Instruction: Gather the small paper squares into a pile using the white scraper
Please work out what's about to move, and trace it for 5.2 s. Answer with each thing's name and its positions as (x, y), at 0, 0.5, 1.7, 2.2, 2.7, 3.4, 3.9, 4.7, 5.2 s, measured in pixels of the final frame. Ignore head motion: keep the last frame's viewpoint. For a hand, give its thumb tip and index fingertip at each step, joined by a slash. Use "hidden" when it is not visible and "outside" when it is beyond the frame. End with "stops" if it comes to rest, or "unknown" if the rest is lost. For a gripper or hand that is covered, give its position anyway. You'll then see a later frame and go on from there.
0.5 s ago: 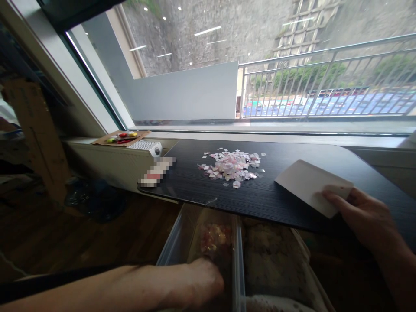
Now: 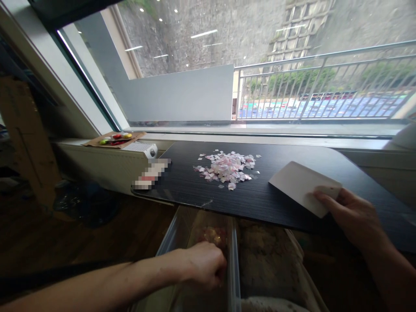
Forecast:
white plastic scraper: (304, 187) (300, 186) (295, 183) (295, 183) (295, 183) (269, 181) (235, 175) (244, 181) (248, 192)
clear plastic bin with reddish contents: (198, 247) (198, 247) (210, 239) (212, 237) stops
clear plastic bin with pale contents: (273, 265) (273, 265) hidden (285, 262) (286, 248) stops
left hand: (213, 279)/(218, 284) (248, 231)/(251, 241) (183, 231)/(189, 216) unknown

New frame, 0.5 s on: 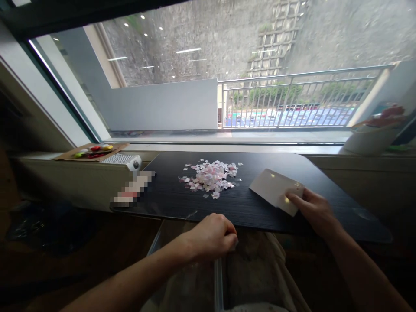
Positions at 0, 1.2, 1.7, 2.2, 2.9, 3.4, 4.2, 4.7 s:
white plastic scraper: (276, 191) (272, 189) (272, 189) (272, 189) (248, 188) (218, 185) (226, 190) (231, 200)
clear plastic bin with reddish contents: (184, 277) (196, 252) (198, 249) stops
clear plastic bin with pale contents: (257, 271) hidden (266, 266) (264, 252) stops
left hand: (231, 239)/(234, 249) (168, 248)/(174, 230) unknown

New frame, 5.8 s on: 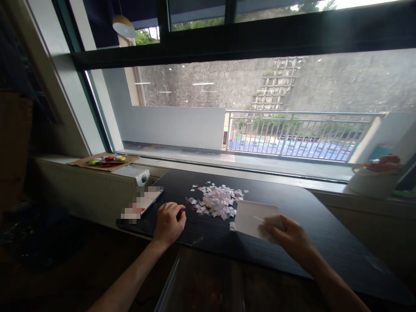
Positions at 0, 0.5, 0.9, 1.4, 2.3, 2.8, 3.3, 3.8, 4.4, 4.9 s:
white plastic scraper: (256, 219) (267, 220) (264, 215) (275, 219) (276, 220) (279, 218) (266, 221) (271, 220) (267, 230) (270, 228)
small clump of paper squares: (232, 226) (237, 224) (237, 224) (230, 229) (231, 228) (232, 228) (233, 227) (237, 228) (240, 232) (241, 233)
left hand: (182, 211)/(185, 210) (182, 211)/(184, 209) (205, 218)/(210, 216) (228, 226)/(230, 228) (233, 229)/(236, 235) (218, 222)/(217, 225) (225, 233)/(233, 234) (226, 232)/(231, 236) (229, 228)/(234, 226) (234, 244)/(242, 242)
right hand: (260, 221)/(260, 221) (275, 221)/(273, 222) (274, 222)/(273, 224) (284, 226)/(283, 226) (285, 227)/(283, 226) (286, 225)/(283, 223) (274, 228)/(271, 227) (281, 228)/(279, 230) (278, 235)/(275, 235) (281, 234)/(278, 234)

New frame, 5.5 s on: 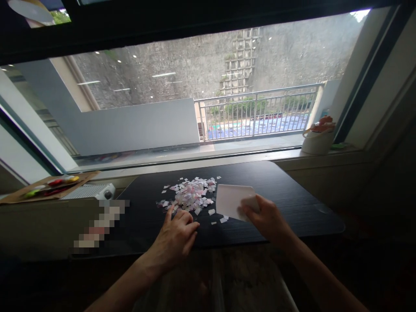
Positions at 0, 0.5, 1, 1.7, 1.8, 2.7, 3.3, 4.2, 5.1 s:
white plastic scraper: (236, 202) (243, 200) (243, 199) (243, 213) (246, 217) (239, 195) (240, 215) (246, 222) (215, 207)
small clump of paper squares: (224, 218) (224, 218) (225, 221) (230, 242) (232, 248) hidden hidden hidden hidden
left hand: (194, 232)/(201, 230) (182, 221)/(186, 219) (165, 221)/(168, 213) stops
right hand: (242, 207)/(243, 208) (252, 205)/(251, 204) (248, 203)/(248, 200) (251, 216)/(248, 210) (255, 219)/(251, 214) (247, 198)/(246, 195) (250, 215)/(246, 209) (256, 224)/(254, 218) (221, 213)/(225, 212)

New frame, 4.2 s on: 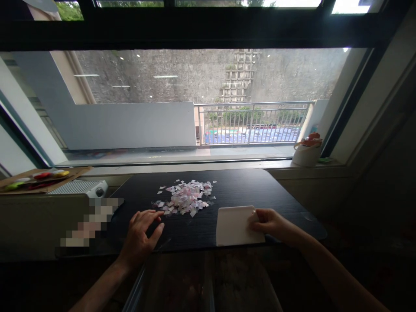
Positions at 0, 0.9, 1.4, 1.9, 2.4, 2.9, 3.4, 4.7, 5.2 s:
white plastic scraper: (239, 225) (210, 210) (209, 218) (202, 229) (209, 229) (212, 211) (218, 205) (222, 213) (227, 215)
left hand: (161, 224)/(163, 215) (160, 223)/(165, 215) (161, 223)/(165, 215) (161, 223)/(165, 215) (161, 223)/(165, 215) (159, 221)/(164, 216) (159, 221)/(163, 216) (149, 225)/(155, 220) (165, 230)/(172, 224)
right hand: (248, 228)/(246, 222) (216, 216)/(219, 215) (216, 220)/(218, 216) (210, 232)/(209, 227) (215, 230)/(218, 228) (220, 213)/(221, 211) (223, 209)/(225, 212) (231, 217)/(232, 217) (235, 217)/(236, 218)

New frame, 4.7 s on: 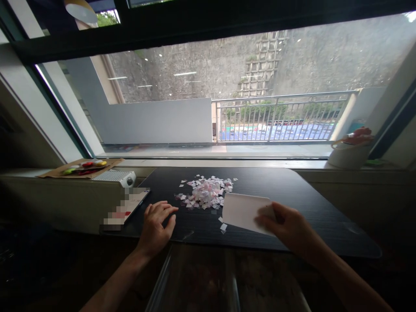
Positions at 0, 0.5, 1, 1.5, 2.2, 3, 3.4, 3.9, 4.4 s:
white plastic scraper: (247, 212) (251, 215) (266, 211) (234, 203) (231, 230) (245, 237) (230, 220) (225, 226) (267, 208)
left hand: (173, 215)/(178, 211) (188, 222)/(195, 217) (189, 222)/(196, 218) (174, 212)/(178, 208) stops
right hand: (258, 218)/(258, 218) (261, 218)/(262, 219) (275, 215)/(278, 218) (243, 212)/(245, 216) (244, 237)/(245, 239) (253, 247)/(255, 248) (239, 226)/(240, 224) (235, 227)/(234, 224) (276, 215)/(278, 214)

